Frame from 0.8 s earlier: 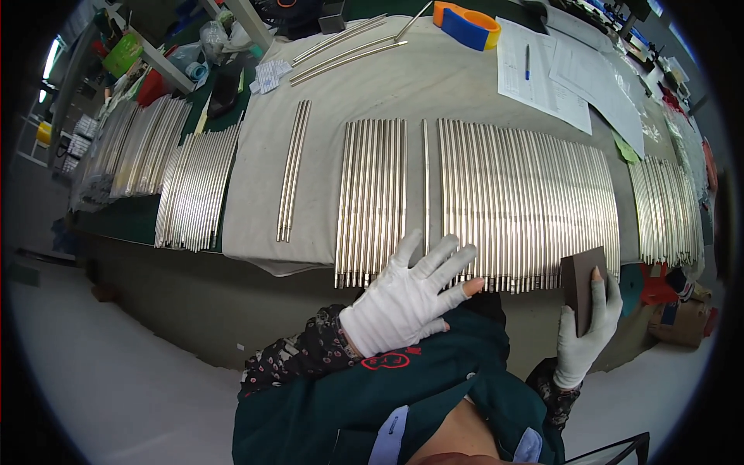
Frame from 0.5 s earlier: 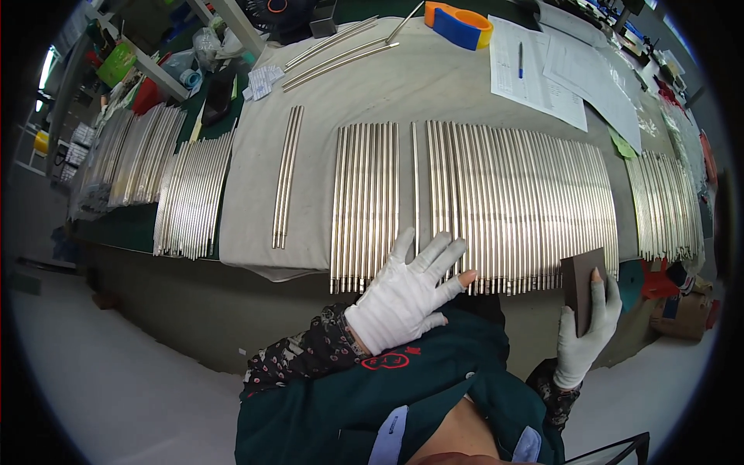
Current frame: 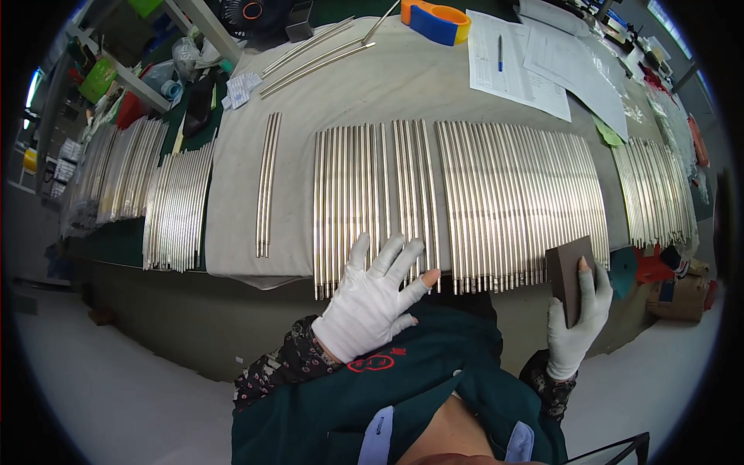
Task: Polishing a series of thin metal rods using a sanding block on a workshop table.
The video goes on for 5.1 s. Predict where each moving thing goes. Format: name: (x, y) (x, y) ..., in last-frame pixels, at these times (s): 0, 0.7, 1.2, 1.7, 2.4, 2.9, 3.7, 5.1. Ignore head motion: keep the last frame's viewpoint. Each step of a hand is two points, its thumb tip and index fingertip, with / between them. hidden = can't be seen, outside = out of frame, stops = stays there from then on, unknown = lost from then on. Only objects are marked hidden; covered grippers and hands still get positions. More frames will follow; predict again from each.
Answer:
dark brown sanding block: (570, 277) (569, 276) (573, 279) (579, 274) (623, 199) stops
small batch of metal rods: (414, 205) (406, 201) (400, 198) stops
small batch of metal rods: (470, 206) (470, 206) (468, 203) (457, 204) (449, 205) (439, 201) (446, 196) (446, 196)
right hand: (555, 306)/(585, 261) (556, 306)/(585, 262) (559, 306)/(590, 264) (566, 297)/(596, 257) (585, 231)/(602, 196) (469, 307)/(487, 244) (540, 272)/(565, 225) (579, 275)/(595, 253)

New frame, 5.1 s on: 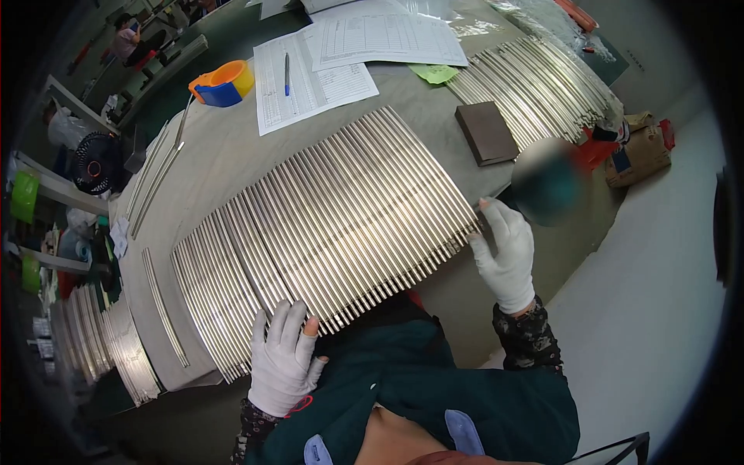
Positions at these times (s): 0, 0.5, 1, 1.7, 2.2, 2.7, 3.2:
few thin metal rods: (438, 164) (436, 166) (436, 166) (442, 168) (425, 189) (365, 217) (383, 219)
left hand: (322, 363)/(314, 319) (325, 354)/(316, 311) (398, 327)/(400, 290) (456, 234)/(456, 229) (440, 183)/(438, 192) (380, 212)/(369, 229) (404, 212)/(403, 224)
right hand: (464, 244)/(477, 207) (473, 216)/(467, 224) (476, 219)/(477, 226) (469, 228)/(480, 236) (450, 263)/(461, 265) (454, 240)/(449, 261) (457, 257)/(460, 263)

